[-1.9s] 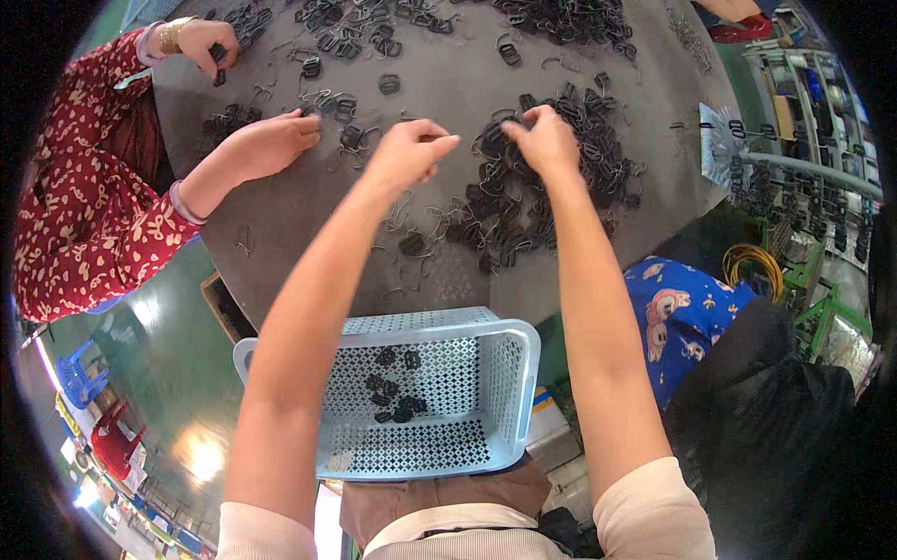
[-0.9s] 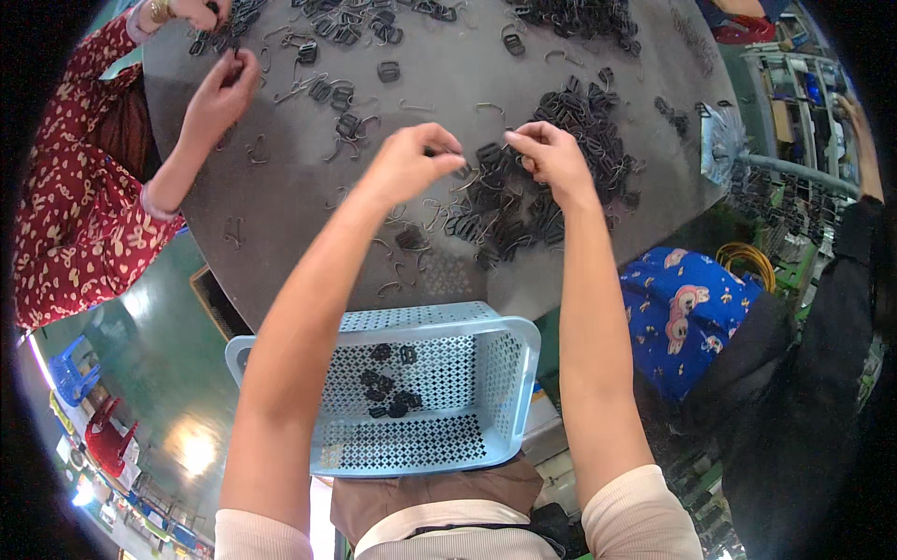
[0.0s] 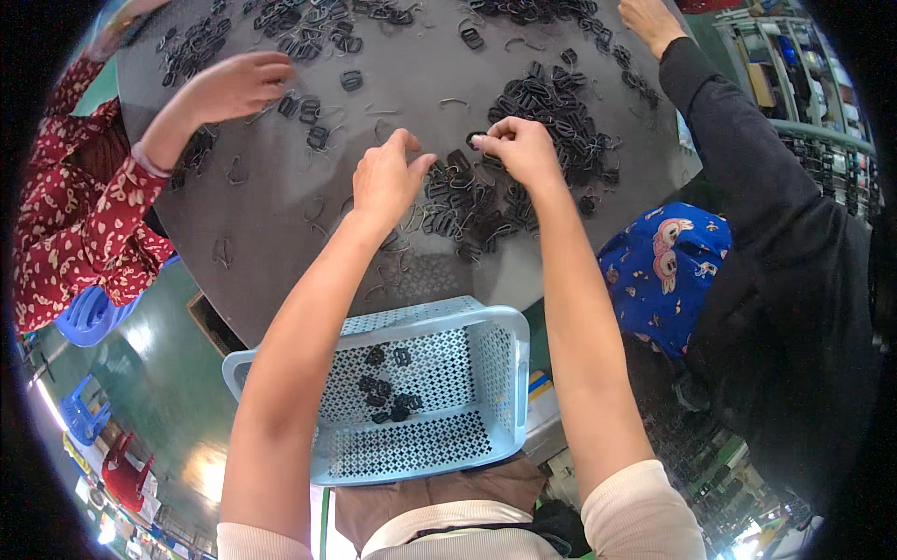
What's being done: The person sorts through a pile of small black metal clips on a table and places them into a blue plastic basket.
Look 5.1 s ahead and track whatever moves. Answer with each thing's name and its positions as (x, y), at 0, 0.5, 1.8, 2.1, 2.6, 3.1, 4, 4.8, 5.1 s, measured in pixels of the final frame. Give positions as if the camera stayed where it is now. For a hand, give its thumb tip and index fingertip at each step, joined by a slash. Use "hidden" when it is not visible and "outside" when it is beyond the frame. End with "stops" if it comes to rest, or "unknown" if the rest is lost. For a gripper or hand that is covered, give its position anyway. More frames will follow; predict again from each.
black metal clip: hidden hidden (403, 180) (403, 180) (403, 180) (389, 163) hidden hidden hidden
black metal clip: (390, 234) (390, 234) (390, 234) (390, 234) (390, 234) (390, 234) (341, 196) hidden hidden
bunch of black metal clips: hidden hidden hidden (355, 214) (334, 188) hidden hidden hidden hidden
bunch of black metal clips: hidden hidden hidden (421, 169) (500, 173) hidden hidden hidden hidden
left hand: (429, 158)/(410, 152) (469, 159)/(447, 146) (373, 172)/(358, 179) (357, 208)/(346, 216) (357, 153)/(359, 161) (386, 162)/(379, 171) (334, 201)/(322, 184) (440, 202)/(431, 186) (388, 172)/(380, 160)
right hand: (477, 142)/(489, 139) (496, 166)/(511, 154) (435, 162)/(436, 148) (420, 179)/(424, 161) (494, 148)/(493, 149) (468, 176)/(470, 163) (393, 230)/(389, 219) (464, 195)/(484, 187) (484, 163)/(488, 170)

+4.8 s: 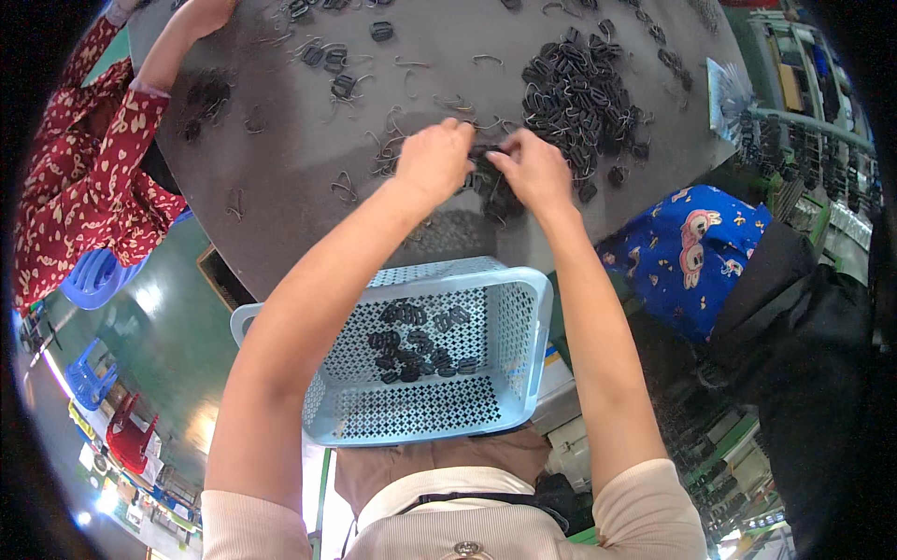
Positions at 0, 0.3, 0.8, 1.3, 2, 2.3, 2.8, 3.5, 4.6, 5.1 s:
bunch of black metal clips: hidden hidden (390, 124) (401, 123) (452, 86) (353, 96) (350, 117) (379, 121) (362, 144) (360, 121)
left hand: (464, 162)/(456, 146) (412, 130)/(404, 116) (392, 131)/(395, 115) (390, 137)/(388, 134) (447, 88)/(439, 82) (363, 85)/(372, 86) (370, 84)/(376, 92) (390, 110)/(386, 115) (373, 106)/(376, 125) (410, 84)/(388, 74)
right hand: (489, 157)/(510, 151) (513, 127)/(516, 134) (471, 117)/(486, 109) (467, 146)/(475, 126) (499, 132)/(516, 130) (492, 128)/(505, 124) (441, 168)/(452, 152) (474, 173)/(484, 165) (499, 157)/(498, 146) (472, 126)/(491, 124)

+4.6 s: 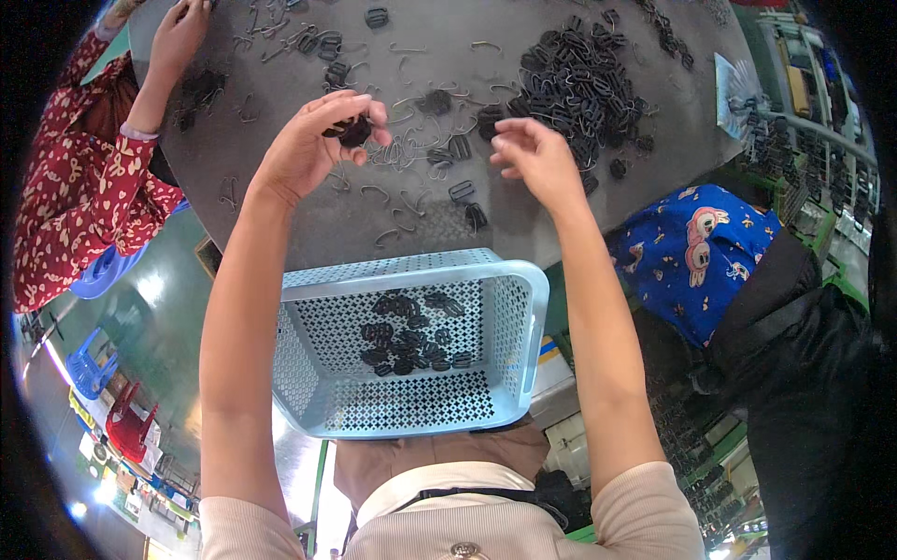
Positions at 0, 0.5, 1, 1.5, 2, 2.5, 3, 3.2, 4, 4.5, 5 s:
bunch of black metal clips: (352, 132) (351, 108) (351, 89) (383, 120) (422, 160) hidden hidden hidden hidden hidden hidden
bunch of black metal clips: hidden hidden hidden hidden hidden hidden (385, 170) (388, 162) (426, 174) (370, 156) (390, 134)
left hand: (363, 92)/(366, 112) (407, 70)/(384, 60) (380, 66)/(376, 69) (463, 145)/(461, 134) (444, 199)/(434, 185) (421, 164)/(404, 152) (393, 162)/(393, 148) (384, 154)/(386, 133) (435, 175)/(427, 170) (389, 160)/(385, 159) (422, 104)/(422, 119)
right hand: (499, 147)/(499, 135) (471, 114)/(492, 112) (439, 103)/(446, 84) (515, 127)/(515, 132) (503, 201)/(516, 190) (472, 189)/(474, 172) (492, 223)/(492, 202) (484, 225)/(484, 203) (528, 177)/(541, 165) (492, 153)/(499, 148) (560, 135)/(555, 131)

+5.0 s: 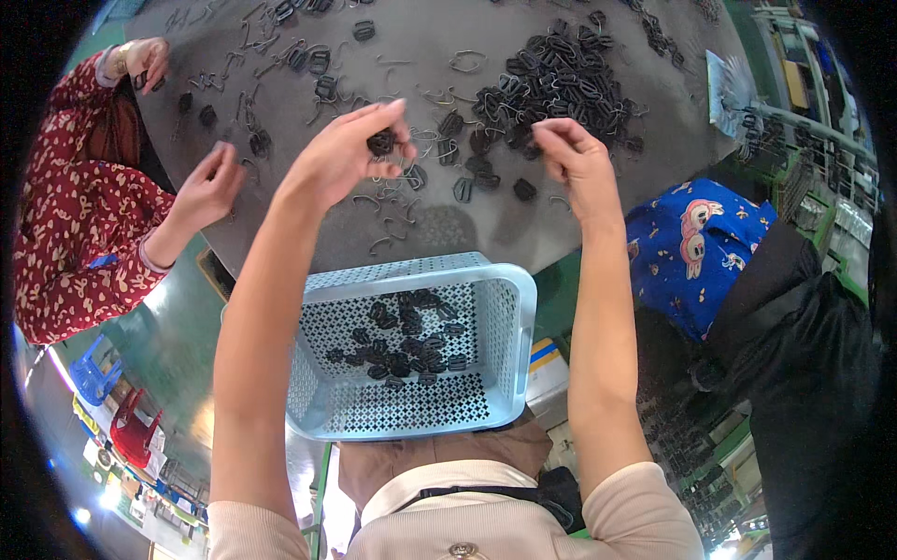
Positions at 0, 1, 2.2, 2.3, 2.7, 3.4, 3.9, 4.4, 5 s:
bunch of black metal clips: (381, 141) hidden (376, 310) hidden hidden hidden hidden hidden hidden
bunch of black metal clips: hidden hidden hidden hidden (450, 151) (382, 147) hidden hidden hidden
left hand: (411, 111)/(412, 126) (417, 188)/(410, 173) (393, 341)/(383, 313) (404, 317)/(403, 295) (447, 154)/(449, 126) (376, 145)/(379, 134) (448, 142)/(454, 140) (439, 130)/(448, 125) (451, 84)/(436, 75)
right hand: (550, 136)/(545, 133) (497, 198)/(507, 193) (474, 298)/(478, 270) (470, 326)/(467, 295) (472, 197)/(479, 179) (489, 151)/(488, 137) (545, 179)/(551, 141) (538, 190)/(550, 148) (496, 163)/(514, 152)

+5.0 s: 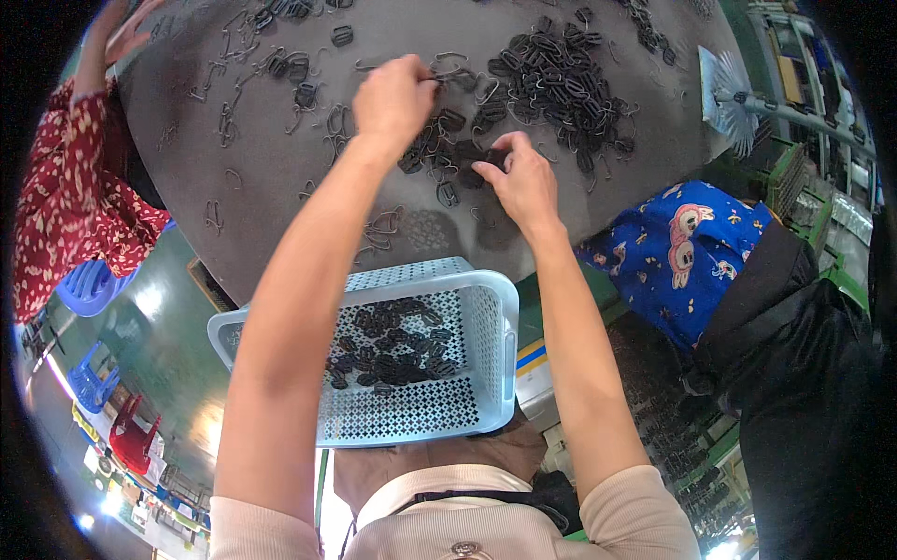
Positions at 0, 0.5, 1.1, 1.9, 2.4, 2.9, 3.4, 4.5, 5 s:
bunch of black metal clips: hidden (389, 143) hidden hidden (319, 147) (349, 156) (371, 172) (366, 169) (377, 120)
left hand: (433, 85)/(418, 77) (387, 131)/(378, 137) (361, 127)/(347, 144) (348, 159)/(341, 172) (320, 129)/(318, 124) (370, 154)/(383, 133) (394, 175)/(405, 144) (361, 158)/(373, 150) (380, 129)/(362, 118)
right hand: (481, 166)/(500, 154) (514, 136)/(506, 136) (509, 131)/(502, 135) (411, 64)/(431, 55) (441, 83)/(453, 85) (406, 129)/(404, 132) (404, 169)/(411, 155) (445, 113)/(459, 109) (479, 162)/(493, 159)

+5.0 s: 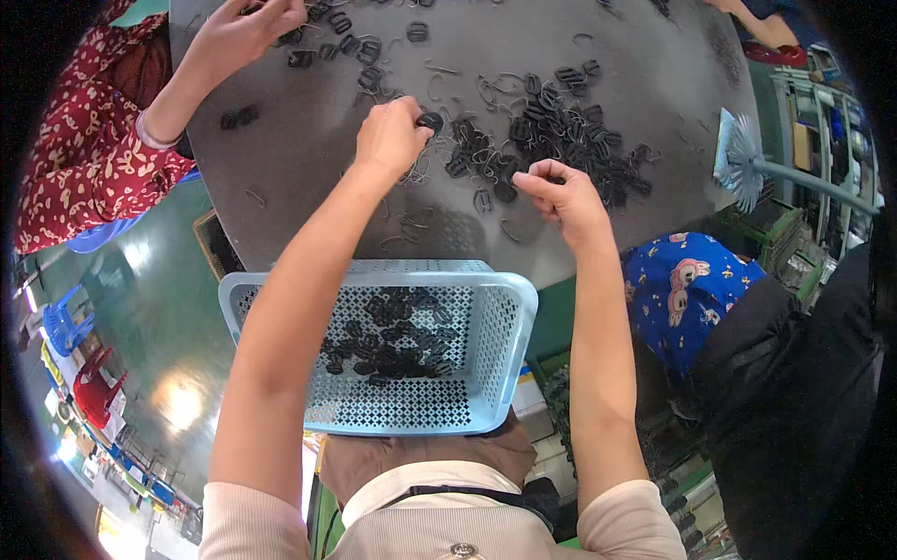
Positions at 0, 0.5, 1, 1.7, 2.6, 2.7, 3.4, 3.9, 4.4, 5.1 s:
bunch of black metal clips: (428, 122) (406, 286) hidden hidden hidden hidden hidden hidden hidden hidden
pile of wire hooks: hidden (409, 158) (409, 158) (409, 158) (412, 168) (425, 216) (451, 211) stops
bunch of black metal clips: hidden hidden hidden hidden hidden hidden hidden (516, 175) (499, 196) (554, 222)
left hand: (428, 130)/(413, 117) (411, 309)/(408, 276) (379, 90)/(358, 70) (342, 56)/(339, 49) (389, 198)/(399, 141) (398, 234)/(421, 183) (356, 191)/(358, 184) (466, 179)/(478, 170) (484, 193)/(487, 178) (472, 182)/(480, 161)
right hand: (518, 180)/(530, 180) (477, 392)/(465, 364) (418, 87)/(410, 70) (430, 125)/(407, 111) (438, 147)/(427, 108) (445, 196)/(425, 162) (527, 174)/(519, 160) (515, 182)/(522, 164) (506, 199)/(517, 190) (538, 222)/(539, 217)

